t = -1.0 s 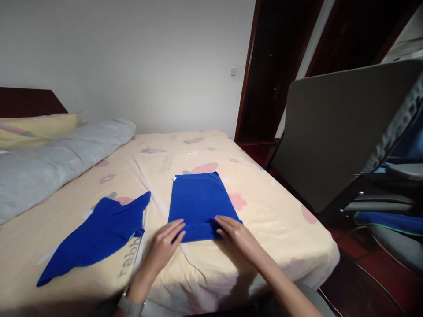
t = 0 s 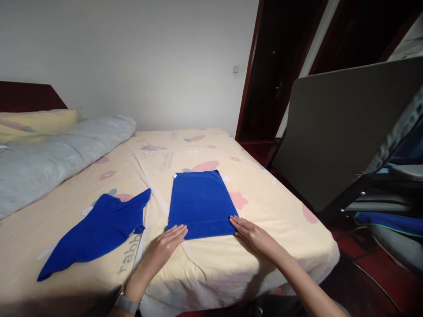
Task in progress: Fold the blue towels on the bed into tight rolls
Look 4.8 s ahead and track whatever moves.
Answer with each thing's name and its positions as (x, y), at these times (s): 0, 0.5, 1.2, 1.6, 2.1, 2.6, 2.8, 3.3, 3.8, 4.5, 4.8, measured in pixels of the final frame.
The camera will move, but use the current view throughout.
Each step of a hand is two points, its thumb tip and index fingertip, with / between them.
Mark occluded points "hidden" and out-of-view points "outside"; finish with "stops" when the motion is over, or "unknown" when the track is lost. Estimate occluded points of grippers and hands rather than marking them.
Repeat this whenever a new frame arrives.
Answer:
blue towel with white tag: (201, 205) (201, 204) (201, 205) (201, 205) (201, 197) (201, 197) (201, 197) (201, 199) (203, 215) stops
left hand: (180, 241)/(190, 231) (198, 239)/(205, 226) (184, 241)/(193, 231) (170, 239)/(180, 229) (172, 212)/(169, 209) (173, 211)/(167, 219) (173, 210)/(167, 220) (173, 214)/(167, 219) (170, 240)/(165, 243) (196, 246)/(205, 232) (182, 248)/(193, 237)
right hand: (237, 233)/(228, 220) (209, 237)/(202, 224) (239, 233)/(228, 223) (242, 233)/(230, 221) (237, 204)/(235, 200) (236, 205)/(235, 205) (235, 202)/(234, 204) (237, 205)/(238, 204) (244, 226)/(243, 221) (210, 243)/(203, 229) (238, 238)/(227, 224)

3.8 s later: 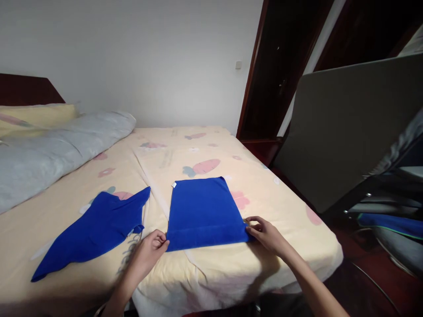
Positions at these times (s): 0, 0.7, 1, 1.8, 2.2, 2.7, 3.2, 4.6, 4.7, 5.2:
blue towel with white tag: (204, 215) (205, 211) (204, 213) (204, 203) (203, 202) (203, 202) (206, 216) (206, 215) (205, 215) (205, 208)
left hand: (170, 240)/(165, 243) (197, 247)/(206, 233) (183, 249)/(194, 238) (173, 216)/(173, 212) (175, 216)/(171, 218) (175, 212)/(169, 217) (174, 232)/(167, 234) (182, 247)/(190, 233) (181, 247)/(189, 233) (177, 216)/(178, 208)
right hand: (247, 227)/(246, 222) (212, 244)/(204, 229) (240, 239)/(229, 225) (242, 209)/(238, 204) (239, 207)/(236, 207) (239, 205)/(236, 205) (248, 220)/(243, 220) (242, 240)/(233, 223) (243, 239)/(233, 222) (239, 210)/(234, 204)

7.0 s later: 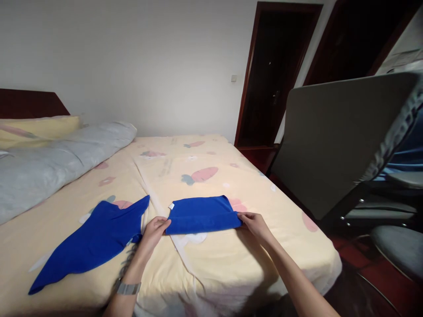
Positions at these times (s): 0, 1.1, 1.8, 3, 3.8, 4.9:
left hand: (172, 219)/(167, 222) (196, 243)/(202, 228) (182, 246)/(190, 234) (184, 246)/(192, 232) (182, 245)/(192, 235) (173, 211)/(171, 211)
right hand: (237, 213)/(234, 216) (204, 242)/(198, 227) (234, 238)/(223, 225) (232, 240)/(223, 225) (235, 239)/(225, 226) (235, 204)/(233, 205)

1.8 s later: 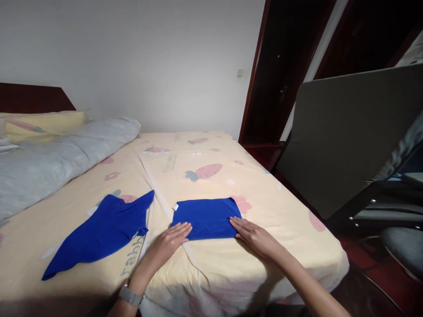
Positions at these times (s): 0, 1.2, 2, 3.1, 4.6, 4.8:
blue towel with white tag: (207, 219) (207, 219) (207, 218) (207, 208) (209, 222) (209, 222)
left hand: (186, 240)/(195, 228) (189, 240)/(196, 227) (187, 239)/(196, 229) (177, 206)/(175, 206) (196, 235)/(204, 221) (188, 236)/(197, 223)
right hand: (238, 234)/(228, 221) (237, 235)/(228, 220) (240, 235)/(229, 222) (240, 201)/(237, 201) (222, 235)/(214, 219) (233, 230)/(225, 217)

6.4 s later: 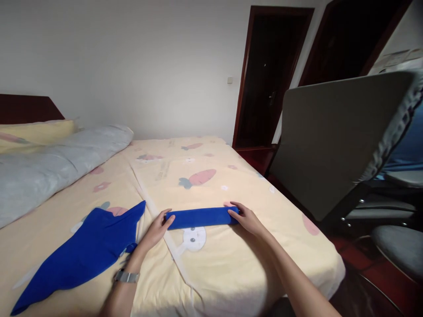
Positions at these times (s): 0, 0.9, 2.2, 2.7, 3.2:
left hand: (174, 217)/(173, 210) (172, 225)/(180, 215) (188, 248)/(194, 245) (188, 253)/(194, 251) (129, 240)/(130, 235)

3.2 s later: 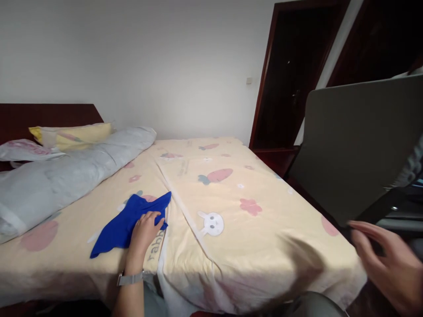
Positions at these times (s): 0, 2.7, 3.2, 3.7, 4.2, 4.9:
blue towel with white tag: (130, 222) hidden hidden outside (217, 100) (214, 209)

